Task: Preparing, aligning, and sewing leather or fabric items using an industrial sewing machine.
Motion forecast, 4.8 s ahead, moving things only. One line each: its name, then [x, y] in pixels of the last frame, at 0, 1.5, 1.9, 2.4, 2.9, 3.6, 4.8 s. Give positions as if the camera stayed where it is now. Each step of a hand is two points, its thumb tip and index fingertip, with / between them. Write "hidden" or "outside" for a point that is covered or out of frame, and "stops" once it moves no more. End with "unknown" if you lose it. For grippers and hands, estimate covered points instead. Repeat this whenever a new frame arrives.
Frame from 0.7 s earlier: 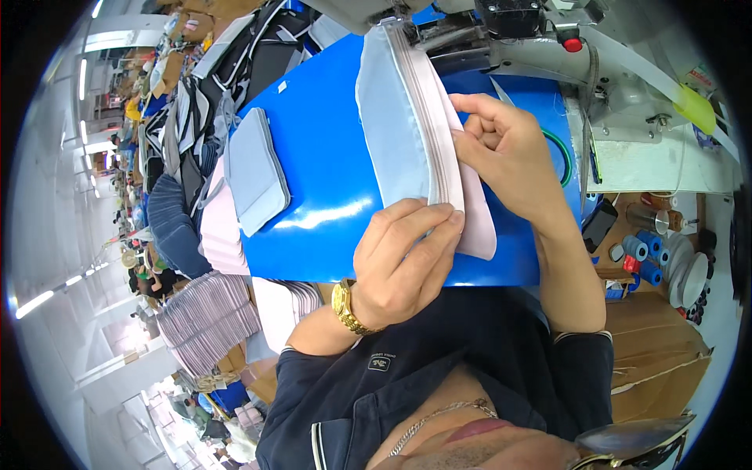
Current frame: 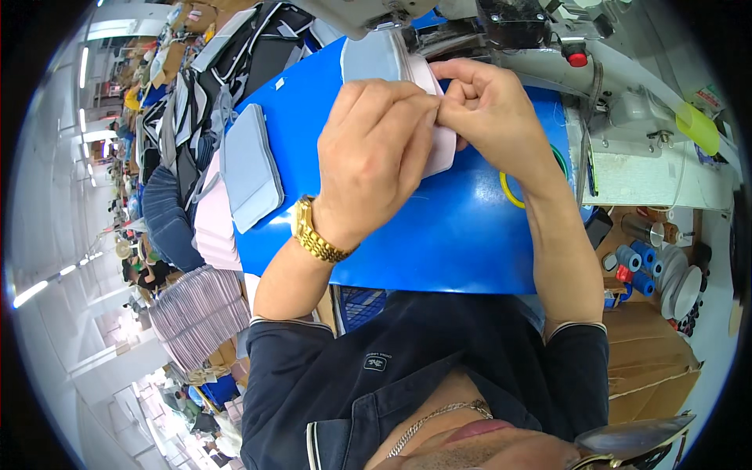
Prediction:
grey and pink zippered fabric pouch: [397, 80] [373, 60] [369, 58] [410, 163] [386, 107] [356, 79] [362, 82]
left hand: [421, 118]/[431, 102] [392, 113]/[409, 89] [404, 100]/[418, 75] [424, 82]/[419, 65] [426, 150]/[427, 113] [428, 85]/[418, 65] [404, 123]/[420, 95]
right hand: [432, 101]/[423, 80] [396, 95]/[388, 124] [405, 84]/[386, 118] [431, 104]/[450, 123] [438, 162]/[452, 174] [417, 84]/[418, 115] [402, 102]/[384, 130]

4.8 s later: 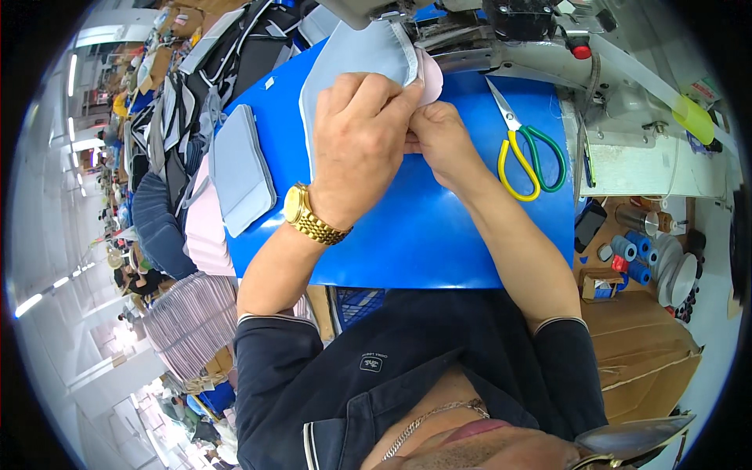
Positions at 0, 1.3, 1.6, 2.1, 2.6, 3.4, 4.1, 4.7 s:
grey and pink zippered fabric pouch: [358, 76] [427, 174] [429, 162] [419, 155] [409, 114] [376, 62] [376, 74] [384, 111]
left hand: [403, 117]/[419, 88] [411, 66]/[407, 51] [411, 57]/[404, 47] [423, 97]/[399, 106] [413, 70]/[399, 89] [425, 47]/[420, 69] [419, 66]/[407, 89] [417, 135]/[407, 136]
right hand: [399, 97]/[381, 126] [438, 80]/[453, 101] [555, 58]/[541, 82] [443, 141]/[466, 163] [430, 86]/[455, 112] unknown

